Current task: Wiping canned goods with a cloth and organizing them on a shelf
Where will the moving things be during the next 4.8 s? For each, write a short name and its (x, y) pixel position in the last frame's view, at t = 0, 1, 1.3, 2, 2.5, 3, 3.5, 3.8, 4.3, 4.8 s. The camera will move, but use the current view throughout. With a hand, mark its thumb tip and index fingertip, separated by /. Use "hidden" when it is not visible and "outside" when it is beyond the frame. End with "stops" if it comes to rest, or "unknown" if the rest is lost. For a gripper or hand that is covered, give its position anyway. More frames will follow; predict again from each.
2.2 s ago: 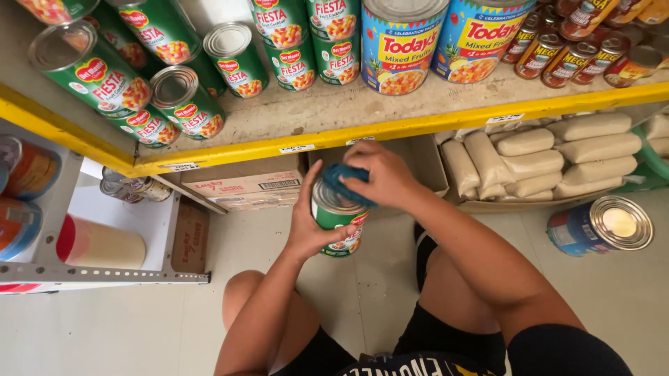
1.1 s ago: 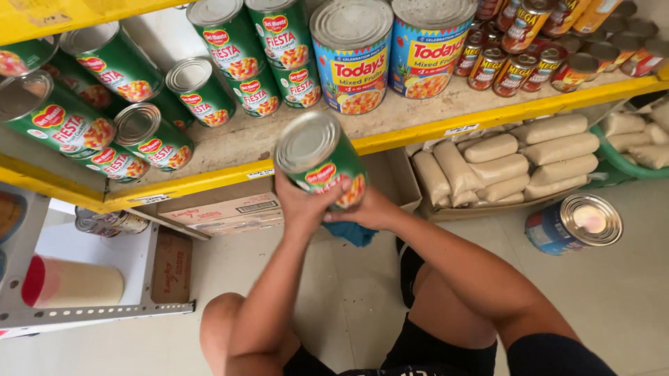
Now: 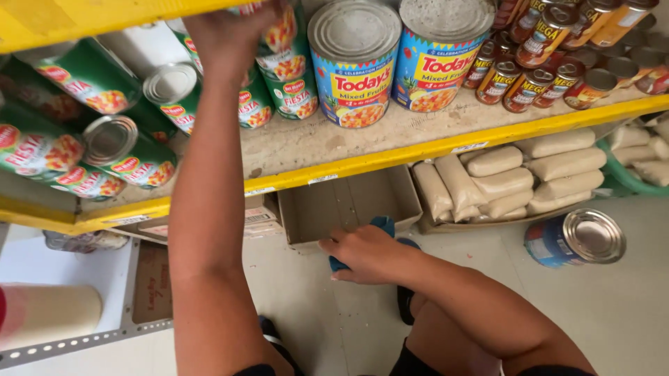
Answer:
green Del Monte Fiesta can: (268, 23) hidden hidden (290, 120) stops
green Del Monte Fiesta can: (176, 96) (176, 96) (176, 96) (176, 96) (176, 96) (174, 97) (164, 154) (149, 190) (142, 184) (146, 179)
teal cloth: (362, 245) (362, 238) (360, 240) (373, 255) (376, 254) (372, 252) (374, 252) (369, 257) stops
right hand: (339, 275)/(329, 247) (337, 276)/(326, 244) (339, 273)/(324, 243) (354, 278)/(352, 259) (352, 282)/(349, 256) (350, 279)/(348, 254) (353, 280)/(348, 256) (350, 282)/(346, 258) (346, 281)/(337, 252) (345, 283)/(337, 253)

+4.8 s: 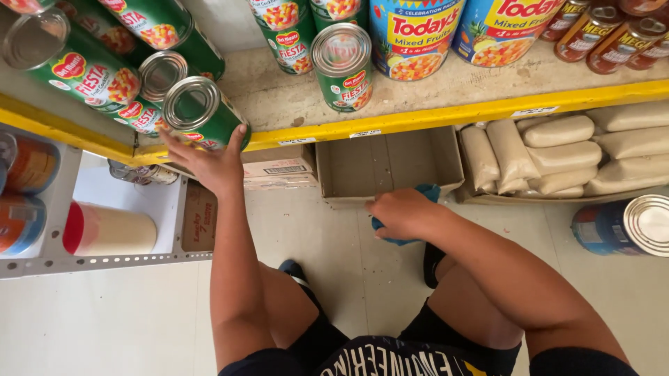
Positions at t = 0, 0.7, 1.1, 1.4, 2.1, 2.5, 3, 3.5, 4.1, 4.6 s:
green Del Monte Fiesta can: (342, 67) (329, 64) (241, 50) (229, 32) (228, 45) stops
green Del Monte Fiesta can: (205, 115) (203, 112) (203, 112) (203, 112) (203, 112) (192, 118) (279, 152) (314, 165) (320, 174) (331, 194)
teal cloth: (403, 214) (405, 213) (403, 208) (404, 203) (390, 218) (377, 209) (368, 141) (328, 193) (346, 215) (341, 170)
left hand: (245, 125)/(162, 127) (351, 86)/(299, 54) (277, 64)/(207, 66) (263, 50)/(196, 51) (290, 93)/(259, 72) (237, 126)/(140, 131) (304, 177)/(241, 145) (330, 185)/(286, 151) (331, 194)/(296, 154) (350, 203)/(318, 164)
right hand: (378, 236)/(373, 208) (382, 228)/(379, 209) (382, 227)/(378, 206) (382, 225)/(380, 203) (369, 226)/(369, 206) (353, 208)/(354, 196) (377, 122)/(377, 107) (321, 215)/(313, 193) (334, 212)/(339, 201) (319, 195)/(315, 170)

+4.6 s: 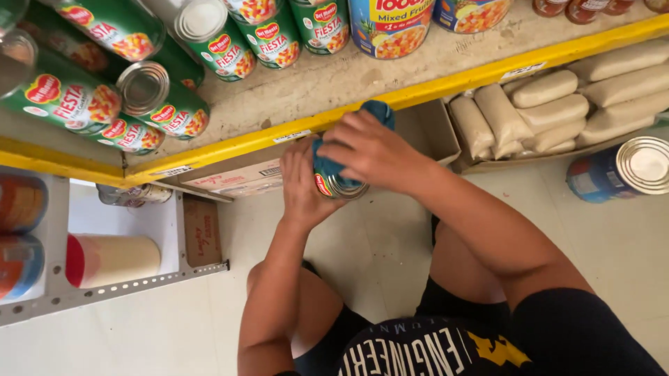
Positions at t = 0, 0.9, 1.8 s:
green Del Monte Fiesta can: (337, 178) (305, 154) (275, 160)
teal cloth: (347, 146) (357, 214) (359, 137)
left hand: (357, 182)/(321, 146) (317, 155)/(284, 137) (294, 178)/(253, 154)
right hand: (329, 174)/(321, 150) (335, 189)/(342, 188) (363, 145)/(356, 127)

